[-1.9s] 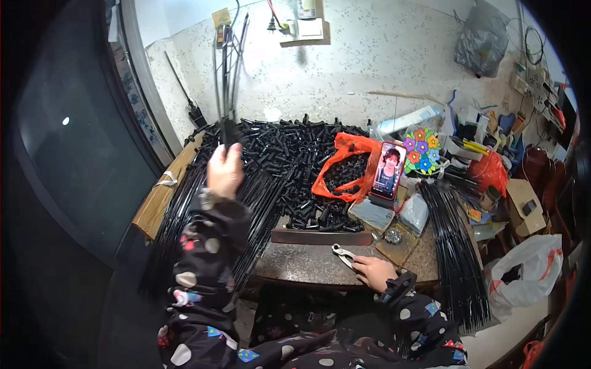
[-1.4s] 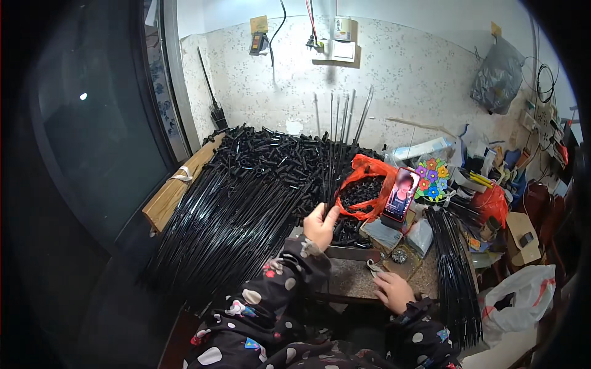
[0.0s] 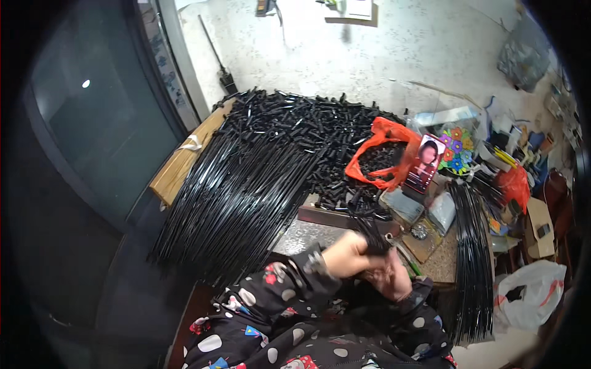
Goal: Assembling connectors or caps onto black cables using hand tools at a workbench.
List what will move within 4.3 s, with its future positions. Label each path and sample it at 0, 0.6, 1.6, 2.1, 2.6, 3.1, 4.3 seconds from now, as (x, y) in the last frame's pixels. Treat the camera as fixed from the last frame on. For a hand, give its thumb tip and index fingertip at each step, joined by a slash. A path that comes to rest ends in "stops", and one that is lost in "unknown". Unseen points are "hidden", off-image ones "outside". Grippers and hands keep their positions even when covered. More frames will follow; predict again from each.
bundle of black umbrella ribs: (374, 240) (354, 250) (357, 267) (356, 266) (355, 246) (361, 241) (356, 243)
left hand: (382, 263)/(390, 254) (354, 267)/(358, 246) (349, 288)/(361, 283) (348, 288)/(360, 283) (360, 281)/(372, 273) (374, 278)/(390, 268) (378, 253)/(384, 243)
right hand: (392, 247)/(367, 250) (424, 225)/(368, 234) (358, 233)/(365, 220) (376, 225)/(381, 218) (359, 267)/(355, 256) (389, 229)/(377, 215) (400, 261)/(397, 244)

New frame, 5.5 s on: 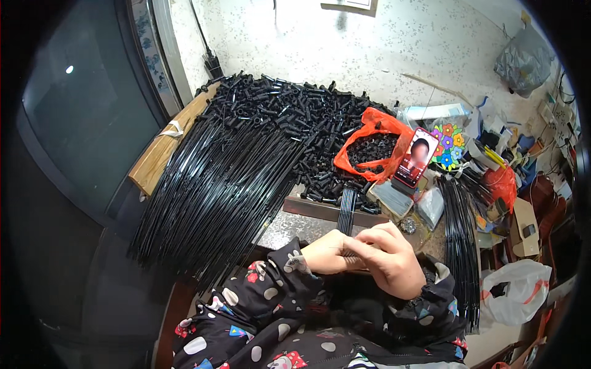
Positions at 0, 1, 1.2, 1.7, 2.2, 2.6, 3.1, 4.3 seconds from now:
bundle of black umbrella ribs: (344, 236) (328, 255) (329, 256) (330, 259) (329, 258) (328, 258) (329, 256) (331, 254)
thin metal wire: hidden (317, 321) (319, 330) (324, 351) (332, 348) (339, 346) (347, 342) (339, 328)
left hand: (363, 271)/(369, 251) (325, 294)/(335, 255) unknown
right hand: (368, 260)/(355, 238) (394, 204)/(396, 202) (395, 202)/(397, 198) (391, 197)/(394, 190) (365, 213)/(361, 208) (356, 218)/(351, 212) (355, 215)/(350, 211) (350, 211)/(350, 207)

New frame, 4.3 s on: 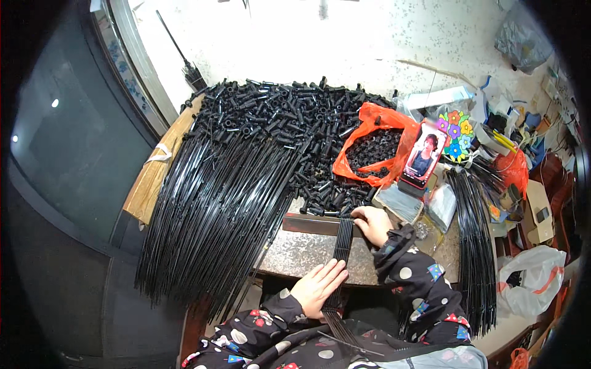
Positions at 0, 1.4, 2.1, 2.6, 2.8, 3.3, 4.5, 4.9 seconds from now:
bundle of black umbrella ribs: (338, 269) (337, 275) (338, 275) (338, 273) (334, 286) (395, 353) (346, 319) (344, 318)
thin metal wire: (351, 345) (349, 348) (353, 339) (364, 285) hidden hidden hidden hidden
thin metal wire: (342, 218) (345, 224) (335, 221) (339, 222) (334, 230) hidden hidden (359, 270)
left hand: (339, 310)/(346, 270) (338, 315)/(343, 276) (336, 313)/(345, 275) (341, 315)/(344, 276) (339, 318)/(341, 278) (353, 318)/(366, 298) (358, 292)/(360, 272) (338, 200)/(331, 191)
right hand: (356, 220)/(355, 215) (373, 228)/(367, 223) (366, 221)/(361, 217) (359, 231)/(351, 207) (339, 329)/(315, 295) unknown

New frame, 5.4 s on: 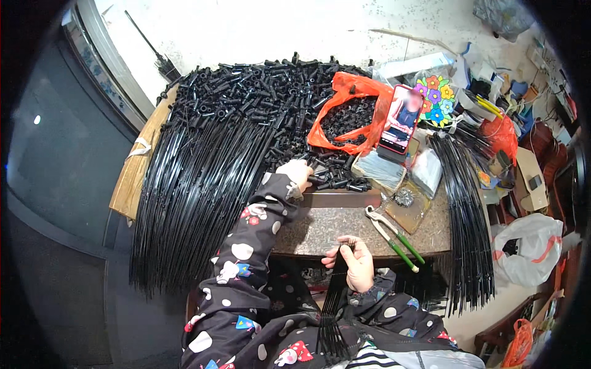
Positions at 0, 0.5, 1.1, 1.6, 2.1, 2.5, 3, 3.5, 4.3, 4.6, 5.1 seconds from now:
bundle of black umbrella ribs: (332, 300) (329, 313) (325, 320) (326, 319) (325, 317) (326, 316) (325, 319) (323, 321) stops
long black plastic runner: hidden (301, 233) (287, 256) (288, 254) (286, 254) (286, 264) (296, 272) (288, 266) (313, 241) (313, 242) (317, 244)
short black plastic notch cap: hidden (311, 234) (319, 255) (319, 255) (319, 254) (318, 257) (319, 258) (314, 264) stops
thin metal wire: (344, 242) (348, 250) (334, 261) (333, 260) (331, 260) (330, 259) (330, 259) (322, 268) (330, 268) stops
left hand: (309, 186)/(306, 177) (306, 233)/(303, 225) (312, 264)/(321, 255) (311, 264)/(316, 254) (311, 265)/(315, 252) (313, 267)/(314, 251) (319, 270)/(319, 259) (310, 278)/(311, 268) (319, 254)/(323, 239) (315, 261)/(321, 244) (317, 261)/(322, 248)
right hand: (344, 246)/(338, 243) (345, 255)/(343, 252) (331, 267)/(337, 258) (328, 266)/(337, 257) (326, 267)/(334, 256) (326, 266)/(334, 257) (325, 270)/(324, 263) (320, 276)/(310, 270) (324, 276)/(324, 275) (320, 276)/(318, 277) (323, 275)/(319, 274)

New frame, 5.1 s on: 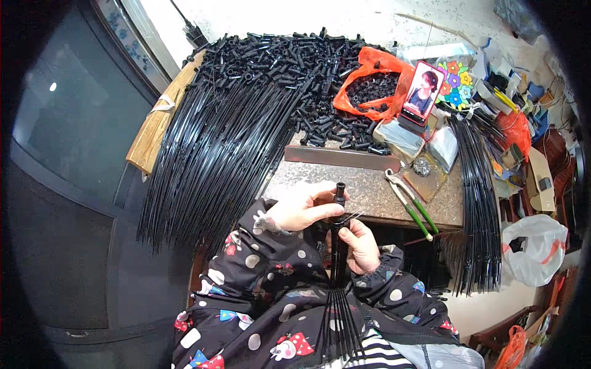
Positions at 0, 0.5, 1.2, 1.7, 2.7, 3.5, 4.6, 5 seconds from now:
bundle of black umbrella ribs: (337, 281) (337, 287) (336, 286) (335, 286) (333, 280) (327, 246) (325, 239) (329, 218)
long black plastic runner: (340, 195) (332, 204) (343, 202) (344, 203) (351, 220) (343, 205) (325, 208) (335, 193)
short black plastic notch cap: (339, 217) (333, 227) (343, 222) (344, 224) (345, 241) (341, 222) (327, 227) (332, 213)
thin metal wire: (349, 219) (349, 225) (355, 224) (356, 220) (356, 233) hidden hidden hidden
left hand: (339, 212)/(344, 200) (332, 222)/(339, 213) (341, 234)/(347, 212) (340, 234)/(347, 211) (333, 240)/(334, 233) (340, 234)/(340, 213) (345, 231)/(342, 225) (351, 216)/(354, 206)
right hand: (341, 229)/(337, 230) (338, 239)/(335, 238) (340, 235)/(342, 236) (344, 234)/(344, 235) (347, 246)/(340, 245) (336, 237)/(342, 228) (333, 231)/(346, 222) (356, 229)/(361, 218)

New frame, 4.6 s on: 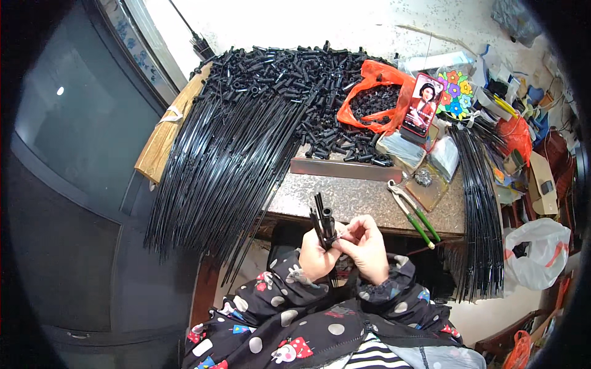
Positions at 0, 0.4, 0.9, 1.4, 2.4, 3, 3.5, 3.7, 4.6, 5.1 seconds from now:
bundle of black umbrella ribs: (328, 249) (331, 228) (325, 214) (283, 208) (273, 210) (282, 206) (278, 212) (275, 216) (276, 212) (257, 208)
green-handled pincers: (411, 211) (411, 211) (397, 218) (365, 237) (361, 245) (348, 259) (351, 255) (347, 254) (361, 229) (355, 249)
long black plastic runner: (328, 220) (337, 204) (338, 195) (290, 187) (280, 183) (295, 184) (275, 190) (269, 198) (284, 192) (240, 176)
short black plastic notch cap: (330, 237) (334, 223) (330, 214) (291, 211) (282, 211) (290, 211) (284, 215) (284, 219) (285, 213) (256, 200)
left hand: (347, 241)/(344, 235) (352, 225)/(355, 216) (363, 238)/(349, 185) (332, 259)/(305, 166) (311, 270)/(311, 186) (329, 249)/(316, 193) (329, 227)/(316, 197) (327, 225)/(310, 196) (304, 222)/(293, 201) (264, 210)/(290, 206)
right hand: (336, 241)/(348, 232) (357, 238)/(361, 227) (401, 249)/(403, 235) (402, 261)/(402, 254) (374, 266)/(373, 243) (353, 285)/(343, 260) (348, 279)/(344, 264) (351, 278)/(346, 264) (395, 263)/(392, 252) (384, 286)/(386, 274)

